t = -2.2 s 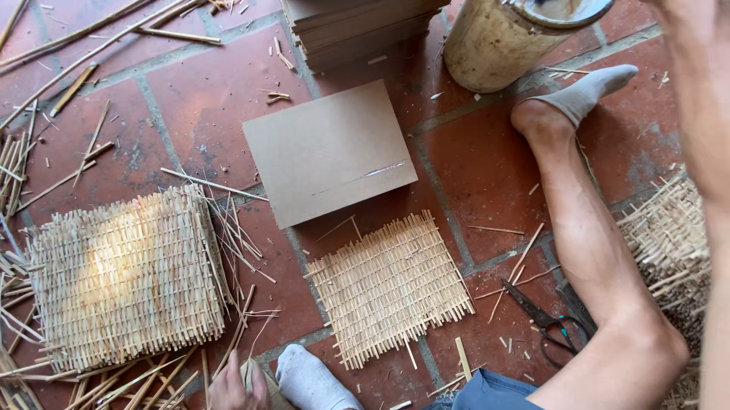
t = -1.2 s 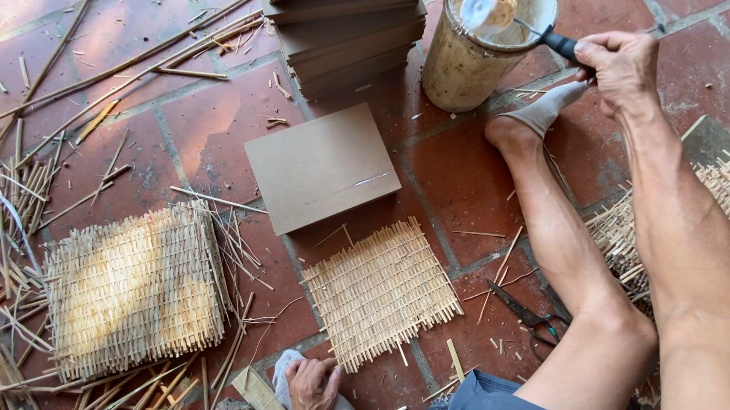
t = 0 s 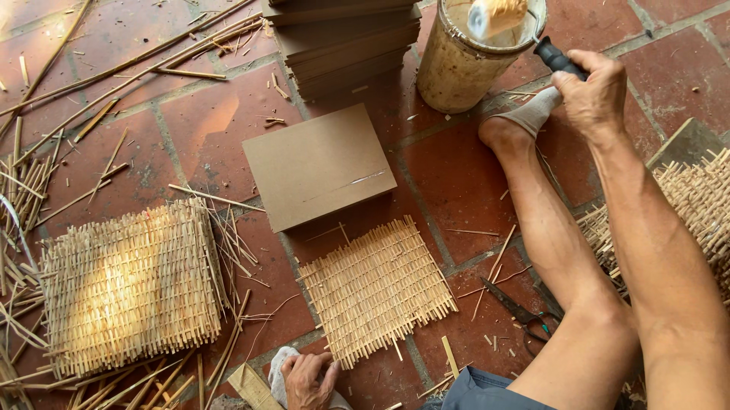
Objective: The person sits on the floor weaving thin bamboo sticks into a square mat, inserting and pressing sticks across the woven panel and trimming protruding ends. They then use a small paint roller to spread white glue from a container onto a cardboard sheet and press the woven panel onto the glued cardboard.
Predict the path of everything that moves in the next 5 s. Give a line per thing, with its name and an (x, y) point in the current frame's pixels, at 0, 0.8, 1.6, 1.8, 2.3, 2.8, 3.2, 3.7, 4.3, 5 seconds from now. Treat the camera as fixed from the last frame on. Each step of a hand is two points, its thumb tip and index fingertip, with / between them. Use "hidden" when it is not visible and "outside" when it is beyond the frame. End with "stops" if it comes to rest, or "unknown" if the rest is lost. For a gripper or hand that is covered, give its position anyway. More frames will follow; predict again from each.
small paint roller with black handle: (497, 16) (547, 33) (375, 148) (323, 156) (380, 144) (397, 159) (298, 189) (402, 143) (331, 129) (345, 147)
left hand: (337, 363)/(329, 356) (339, 356)/(330, 352) (338, 357)/(331, 350) (339, 357)/(331, 351) (339, 358)/(332, 351) (339, 358)/(331, 351) (339, 358)/(331, 351) (340, 357)/(332, 350) (311, 276)/(278, 256) (296, 222)/(275, 203)
right hand: (561, 77)/(565, 59) (540, 76)/(541, 57) (445, 148)/(440, 131) (399, 142)/(390, 128) (447, 120)/(442, 105) (466, 138)/(459, 125) (373, 159)/(365, 148) (472, 123)/(466, 112) (411, 105)/(404, 94) (417, 154)/(411, 139)

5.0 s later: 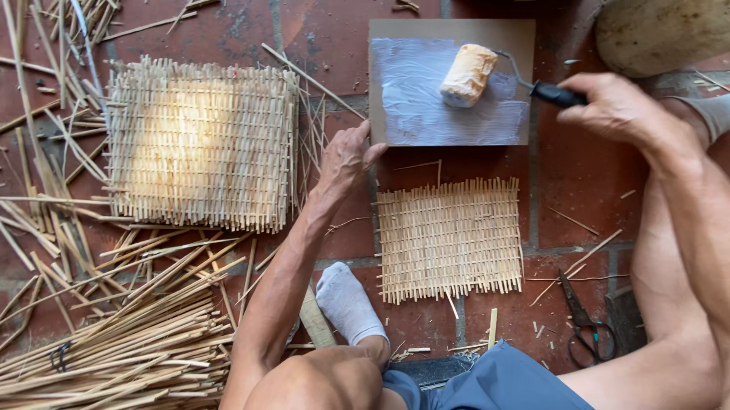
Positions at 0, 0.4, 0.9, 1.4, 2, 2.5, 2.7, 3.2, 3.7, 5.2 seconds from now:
small paint roller with black handle: (469, 75) (388, 35) (526, 46) (522, 128) (485, 128) (424, 115) (394, 31) (390, 81) (439, 124) (421, 106)
left hand: (385, 146)/(369, 115) (382, 142)/(366, 111) (381, 142)/(365, 111) (379, 143)/(362, 109) (380, 144)/(364, 109) (380, 136)/(371, 109) (380, 135)/(373, 113) (375, 142)/(370, 123) (363, 227)/(363, 213) (378, 267)/(375, 255)
right hand: (558, 117)/(556, 95) (481, 32)/(481, 11) (619, 64)/(629, 46) (527, 201)/(530, 213) (494, 192)/(490, 206) (437, 178)/(433, 190) (411, 108)/(412, 128) (421, 155)/(425, 155) (513, 148)/(513, 127) (510, 102)/(509, 78)

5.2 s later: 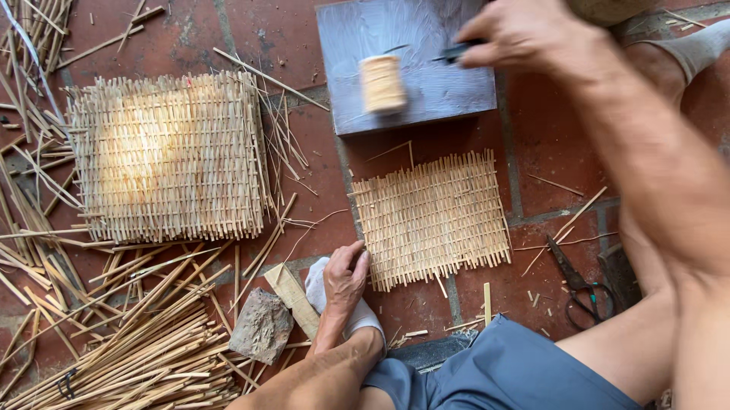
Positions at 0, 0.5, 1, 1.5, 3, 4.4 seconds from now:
small paint roller with black handle: (383, 84) (425, 41) (506, 28) (352, 6) hidden hidden
left hand: (365, 254)/(360, 242) (366, 252)/(361, 241) (367, 255)/(362, 243) (364, 253)/(360, 241) (371, 249)/(360, 226) (309, 136)/(309, 139)
right hand: (471, 66)/(468, 41) (511, 31)/(519, 5) (596, 5)/outside outside (646, 159)/(649, 132) (527, 104)/(523, 89)

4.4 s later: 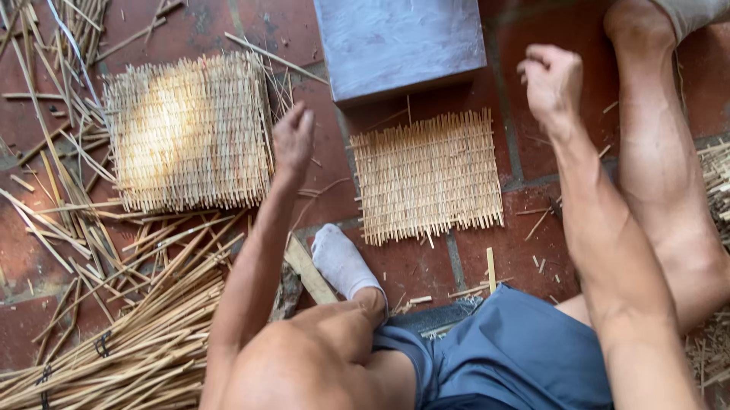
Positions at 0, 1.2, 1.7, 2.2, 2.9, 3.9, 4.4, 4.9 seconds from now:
rectangular cardboard sheet: (399, 39) (429, 71) (424, 190) (424, 182) (427, 179) (399, 164) (398, 155) (461, 154)
woven bamboo mat: (427, 177) (427, 177) (427, 177) (427, 177) (427, 177) (343, 145) (344, 133) (413, 101)
left hand: (310, 107)/(312, 112) (275, 55)/(301, 70) (353, 215)/(338, 190) (359, 209)/(350, 188) (355, 200)/(356, 175) (367, 178)/(365, 155) (379, 176)/(376, 156) (376, 178)/(378, 167)
right hand: (524, 64)/(519, 49) (577, 59)/(549, 59) (502, 199)/(506, 175) (503, 200)/(504, 169) (512, 196)/(507, 160) unknown

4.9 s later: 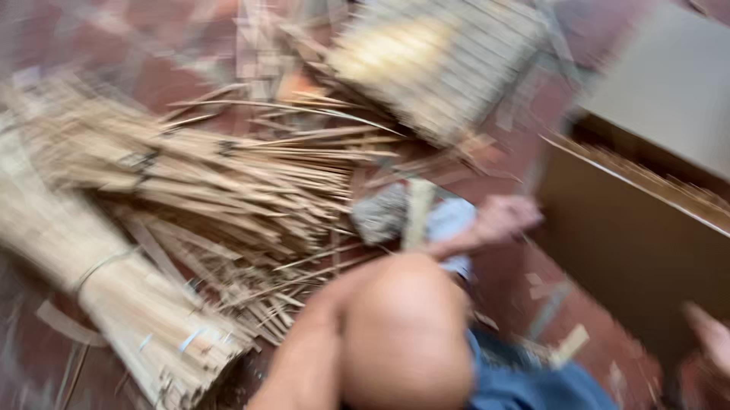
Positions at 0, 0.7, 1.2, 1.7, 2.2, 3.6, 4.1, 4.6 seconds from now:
woven bamboo mat: (650, 182) (670, 357) outside outside outside outside outside outside
left hand: (534, 213)/(541, 205) (552, 215)/(559, 208) (625, 256)/(646, 244) outside outside outside unknown

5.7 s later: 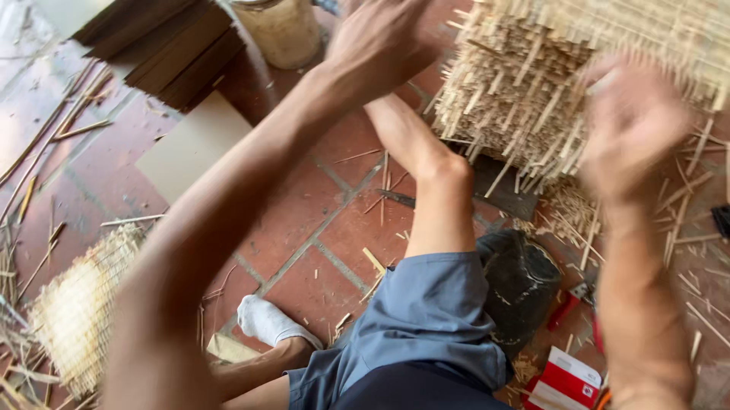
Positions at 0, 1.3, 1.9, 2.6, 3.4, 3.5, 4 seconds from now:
woven bamboo mat: (82, 310) (82, 310) (82, 310) (102, 285) (73, 296) (62, 298) (40, 253)
left hand: (436, 63)/(428, 11) (148, 318)/(150, 317) (205, 324)/(201, 321) (69, 346)/(65, 343) (8, 342)/outside (17, 339)/(12, 338) (26, 317)/(23, 312)
right hand: (600, 87)/(595, 104) (313, 169)/(313, 149) (177, 295)/(147, 285) (357, 178)/(363, 167) (348, 186)/(348, 171) (348, 186)/(348, 170) (280, 165)/(262, 198)

